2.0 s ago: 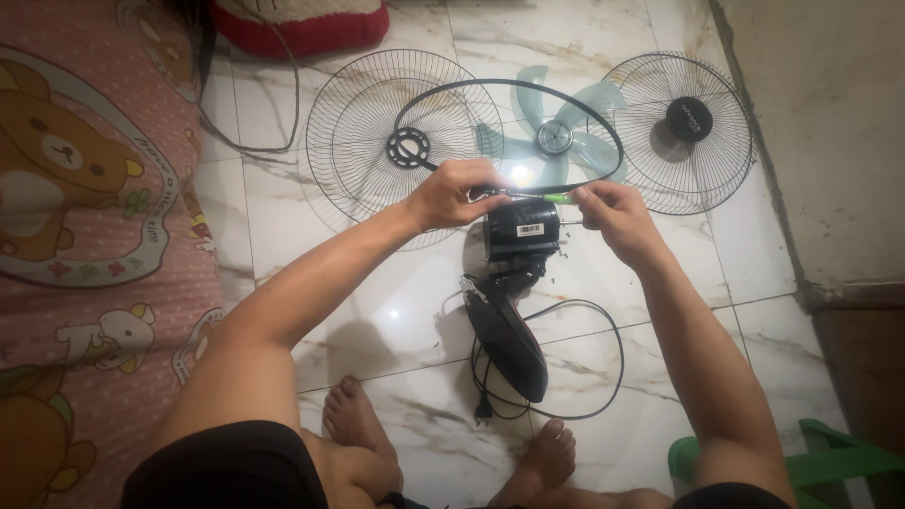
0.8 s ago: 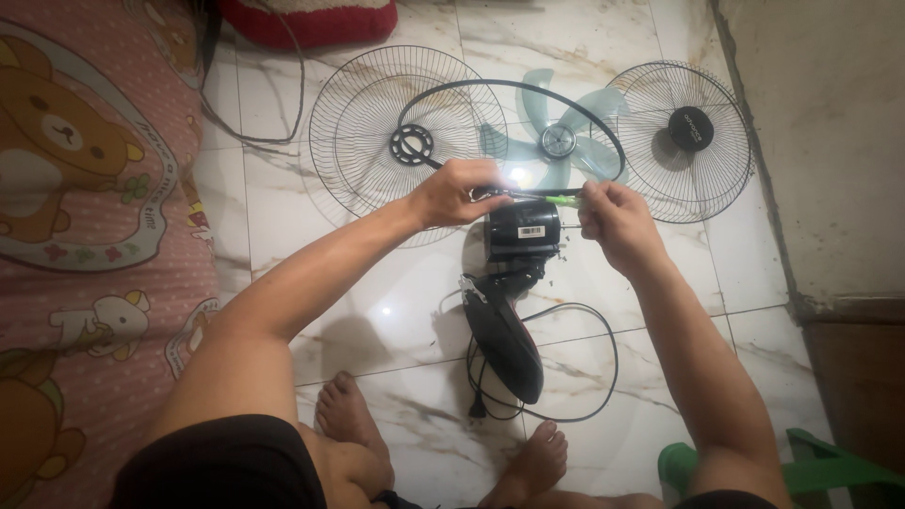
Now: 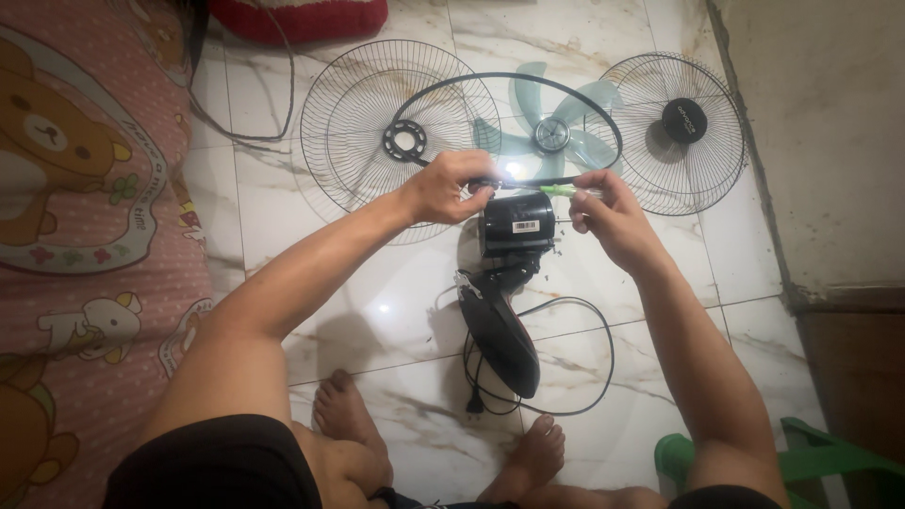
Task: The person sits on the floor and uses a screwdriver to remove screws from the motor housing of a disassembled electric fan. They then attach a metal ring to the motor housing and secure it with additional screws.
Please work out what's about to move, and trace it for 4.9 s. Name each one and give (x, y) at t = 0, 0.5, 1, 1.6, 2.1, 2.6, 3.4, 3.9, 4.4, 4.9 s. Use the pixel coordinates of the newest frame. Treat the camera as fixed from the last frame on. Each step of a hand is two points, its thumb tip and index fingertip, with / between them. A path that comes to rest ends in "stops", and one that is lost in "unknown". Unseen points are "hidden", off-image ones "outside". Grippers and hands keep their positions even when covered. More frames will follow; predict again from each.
green-handled screwdriver: (557, 189) (562, 191) (562, 192) (564, 199) (570, 208) (576, 213) (585, 220) stops
black fan guard ring: (506, 130) (507, 130) (507, 132) (508, 132) (514, 140) (526, 152) (549, 164) (550, 161) (546, 160) (542, 163)
left hand: (487, 191)/(504, 183) (490, 194)/(510, 186) (491, 193)/(508, 186) (491, 199)/(509, 189) (501, 208)/(521, 195) (513, 219)/(528, 204) (525, 222)/(525, 208) (522, 221)/(523, 212) (515, 215)/(529, 206) (515, 213)/(519, 203)
right hand: (580, 195)/(577, 185) (583, 195)/(580, 187) (582, 200)/(582, 190) (591, 201)/(587, 201) (593, 215)/(591, 211) (602, 223)/(608, 214) (604, 228)/(612, 225) (604, 220)/(609, 223) (604, 221)/(599, 217) (600, 228)/(603, 219)

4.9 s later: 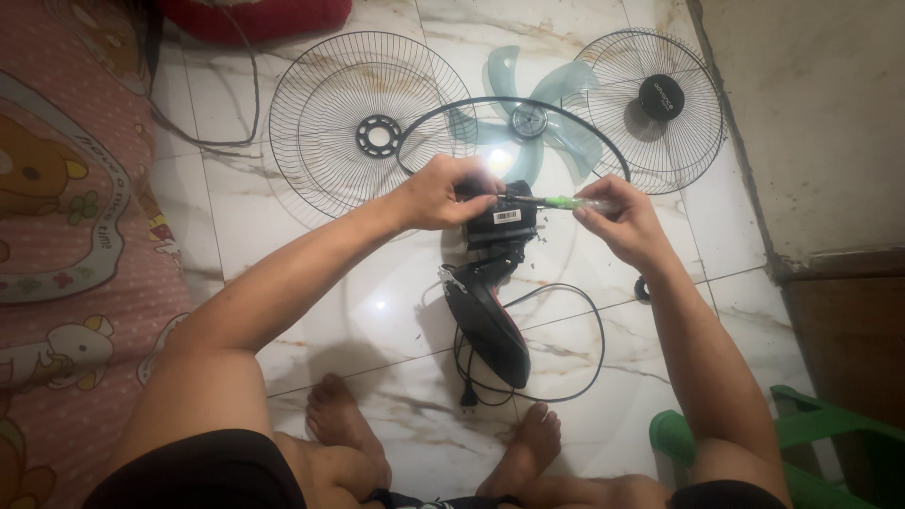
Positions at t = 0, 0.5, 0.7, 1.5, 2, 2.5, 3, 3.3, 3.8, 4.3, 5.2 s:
right hand: (578, 212)/(581, 203) (576, 212)/(583, 201) (577, 213)/(582, 211) (584, 211)/(584, 211) (536, 211)/(555, 216) (535, 211)/(541, 213) (555, 204)/(569, 195) (590, 207)/(589, 206) (586, 203)/(582, 206) (582, 200)/(573, 209) (584, 208)/(572, 203)

